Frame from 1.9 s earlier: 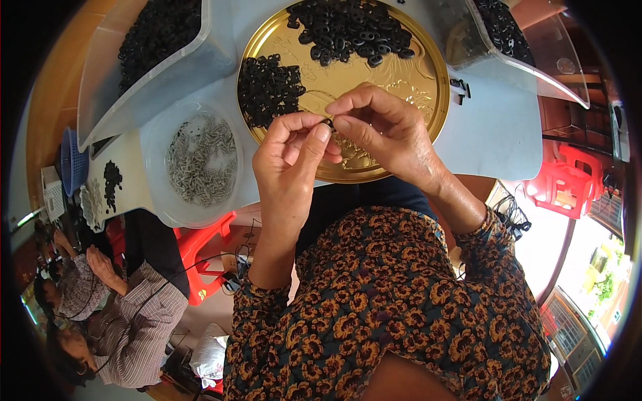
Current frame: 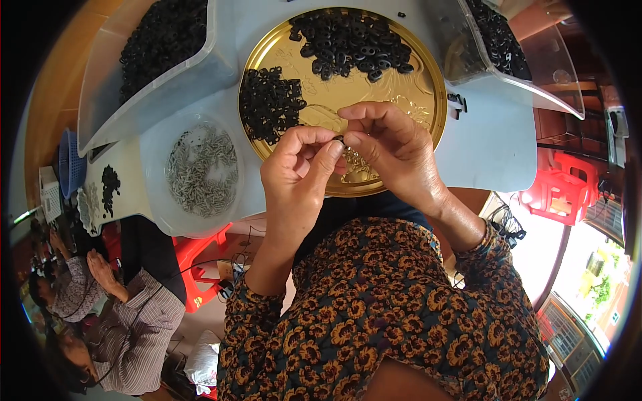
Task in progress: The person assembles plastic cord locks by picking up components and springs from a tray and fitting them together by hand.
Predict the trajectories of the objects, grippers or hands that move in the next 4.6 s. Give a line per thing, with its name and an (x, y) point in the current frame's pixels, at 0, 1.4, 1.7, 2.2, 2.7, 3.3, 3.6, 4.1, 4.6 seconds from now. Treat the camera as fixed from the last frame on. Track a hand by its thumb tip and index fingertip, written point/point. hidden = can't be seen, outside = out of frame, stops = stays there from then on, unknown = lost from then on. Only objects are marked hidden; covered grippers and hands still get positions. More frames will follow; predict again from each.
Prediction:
black cord lock plunger: (339, 140) (322, 147) (322, 148) (312, 135) (309, 138) (331, 142) (339, 139) (327, 129) (337, 130)
black oval cord lock housing: hidden (332, 92) (336, 93) (329, 101) (331, 107) (334, 116) (341, 107) (350, 109) (352, 119)
small metal spring: (344, 143) (327, 152) (327, 153) (320, 134) (315, 134) (338, 139) (347, 136) (333, 125) hidden
left hand: (338, 145)/(334, 136) (319, 154)/(317, 145) (317, 153)/(316, 145) (311, 141)/(308, 125) (304, 143)/(304, 122) (331, 150)/(323, 134) (338, 147)/(333, 132) (320, 134)/(320, 119) (332, 134)/(330, 125)
right hand: (350, 139)/(345, 121) (352, 91)/(343, 77) (347, 94)/(340, 86) (342, 103)/(335, 93) (350, 108)/(338, 97) (342, 121)/(336, 104) (347, 112)/(347, 97) (362, 115)/(356, 95) (365, 121)/(351, 105)

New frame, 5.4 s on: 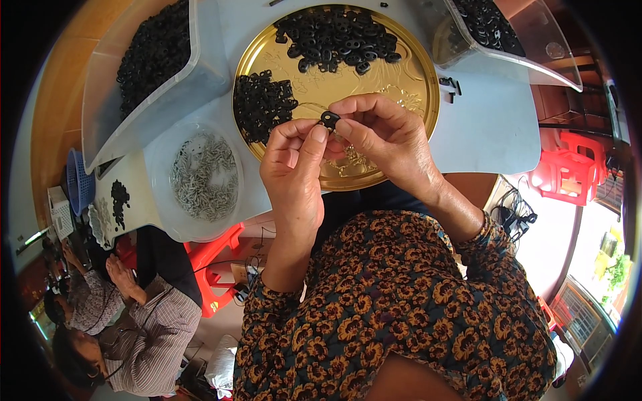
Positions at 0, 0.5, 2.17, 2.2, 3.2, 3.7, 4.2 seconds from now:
black oval cord lock housing: (331, 119) (330, 121) (396, 91) (429, 63) hidden hidden hidden
left hand: (318, 129)/(316, 122) (319, 130)/(316, 124) (334, 152)/(317, 115) (330, 153)/(311, 116) (309, 160)/(310, 143) (311, 156)/(312, 141) (311, 150)/(315, 136)
right hand: (345, 129)/(336, 108) (344, 125)/(337, 108) (417, 97)/(413, 63) (444, 79)/(447, 50) (340, 88)/(332, 76) (330, 85)/(333, 78) (331, 88)/(333, 82)

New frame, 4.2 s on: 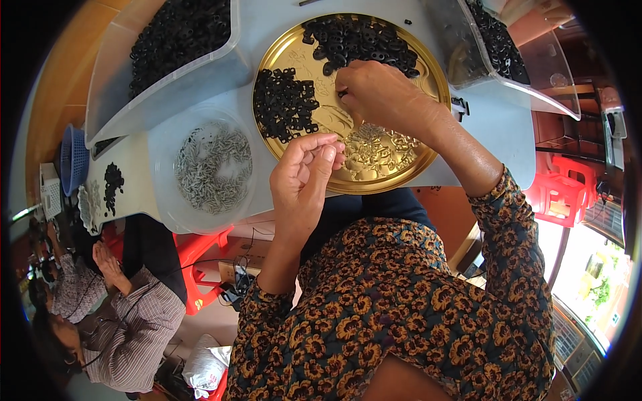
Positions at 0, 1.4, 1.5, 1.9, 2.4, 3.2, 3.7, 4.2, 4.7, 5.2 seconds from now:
black cord lock plunger: (342, 93) (355, 159) (356, 165) (349, 170) (335, 159) (338, 149) (334, 148) (338, 137) (317, 139) (332, 170)
left hand: (330, 150)/(334, 137) (349, 162)/(346, 152) (350, 168)/(348, 157) (345, 175)/(346, 163) (334, 164)/(331, 145) (335, 154)/(333, 140) (331, 153)/(329, 139) (331, 138)/(332, 130) (307, 143)/(306, 130) (326, 174)/(324, 162)
right hand: (349, 94)/(351, 89) (365, 167)/(368, 154) (367, 175)/(369, 163) (366, 184)/(368, 171) (389, 116)/(389, 110) (375, 102)/(379, 99) (372, 111)/(360, 99) (354, 128)/(344, 118) (392, 102)/(383, 89) (344, 96)/(346, 90)

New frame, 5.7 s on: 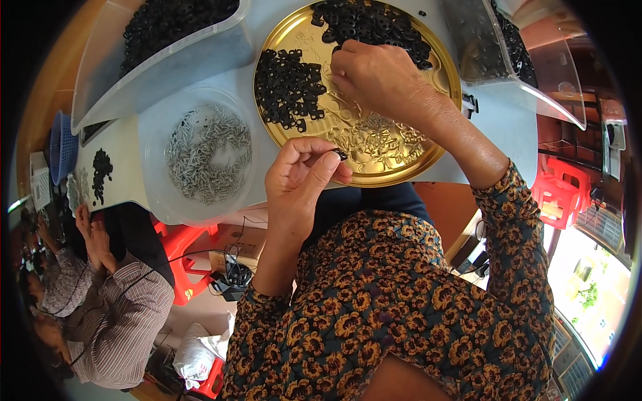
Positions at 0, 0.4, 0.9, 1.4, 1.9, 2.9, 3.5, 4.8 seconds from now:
black cord lock plunger: (340, 153) (344, 152) (347, 149) (347, 119) (357, 116) (354, 117) (351, 115) (358, 125)
left hand: (332, 157)/(331, 147) (335, 154)/(336, 144) (338, 150)/(338, 142) (341, 123)/(341, 114) (354, 120)/(350, 110) (351, 121)/(347, 112) (348, 120)/(344, 111) (353, 126)/(352, 118)
right hand: (341, 73)/(347, 70) (353, 80)/(350, 70) (338, 88)/(340, 73) (365, 101)/(352, 101) (375, 105)/(363, 92) (367, 110)/(358, 102) (372, 108)/(366, 92) (370, 126)/(362, 104)

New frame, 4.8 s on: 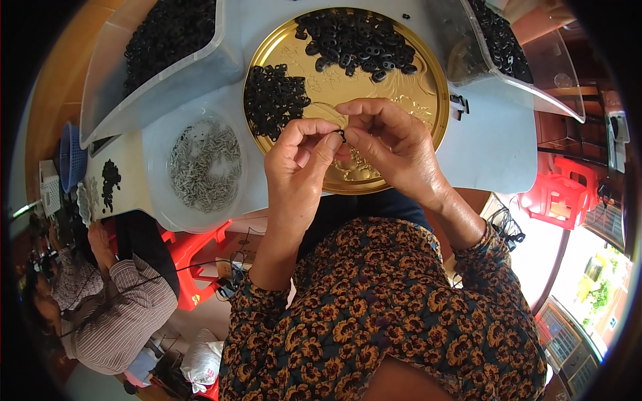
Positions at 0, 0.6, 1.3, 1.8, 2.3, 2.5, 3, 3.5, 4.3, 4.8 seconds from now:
black cord lock plunger: (340, 134) (334, 128) (314, 135) (314, 128) (308, 126) (307, 124) (314, 124) (324, 123) (317, 124) (322, 128)
small metal spring: hidden hidden hidden hidden (315, 121) (313, 119) (321, 121) (323, 121) (324, 121) (331, 123)
black oval cord lock housing: hidden (322, 64) (328, 90) (333, 99) (328, 113) (331, 115) (335, 110) (338, 108) (337, 118) (337, 120)
left hand: (335, 136)/(335, 128) (326, 127)/(327, 121) (307, 139)/(307, 127) (311, 134)/(310, 120) (305, 132)/(303, 117) (304, 131)/(302, 116) (308, 130)/(306, 115) (319, 126)/(321, 117) (307, 126)/(308, 112) (318, 134)/(313, 118)
right hand: (352, 134)/(343, 113) (348, 70)/(338, 58) (335, 92)/(332, 84) (347, 90)/(336, 89) (340, 118)/(337, 101) (337, 125)/(337, 103) (344, 118)/(338, 112) (354, 114)/(341, 100) (354, 121)/(342, 108) (348, 126)/(339, 103)

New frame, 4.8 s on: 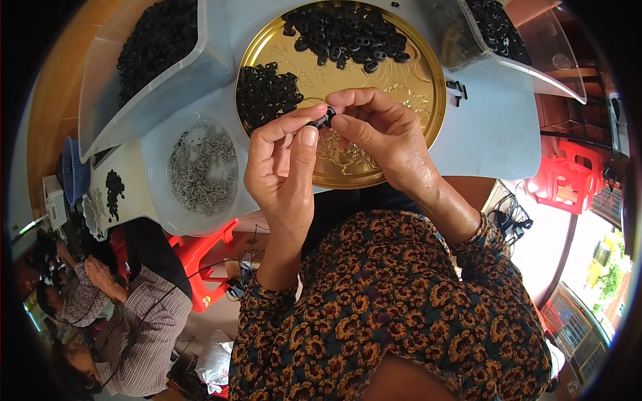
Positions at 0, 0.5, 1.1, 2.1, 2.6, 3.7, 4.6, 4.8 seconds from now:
black oval cord lock housing: (329, 115) (336, 104) (334, 108) (324, 111) (321, 132) hidden hidden hidden
black cord lock plunger: hidden hidden hidden hidden hidden (343, 65) (332, 91) (328, 110)
left hand: (310, 131)/(304, 116) (310, 127)/(308, 114) (316, 125)/(312, 116) (309, 119)/(309, 114) (319, 138)/(342, 124) (317, 153)/(320, 133) (316, 139)/(318, 122) (322, 130)/(318, 111)
right hand: (340, 120)/(331, 97) (348, 109)/(340, 91) (348, 112)/(336, 95) (338, 115)/(331, 102) (343, 133)/(324, 93) (364, 72)/(355, 62) (340, 88)/(338, 83) (338, 100)/(331, 100)

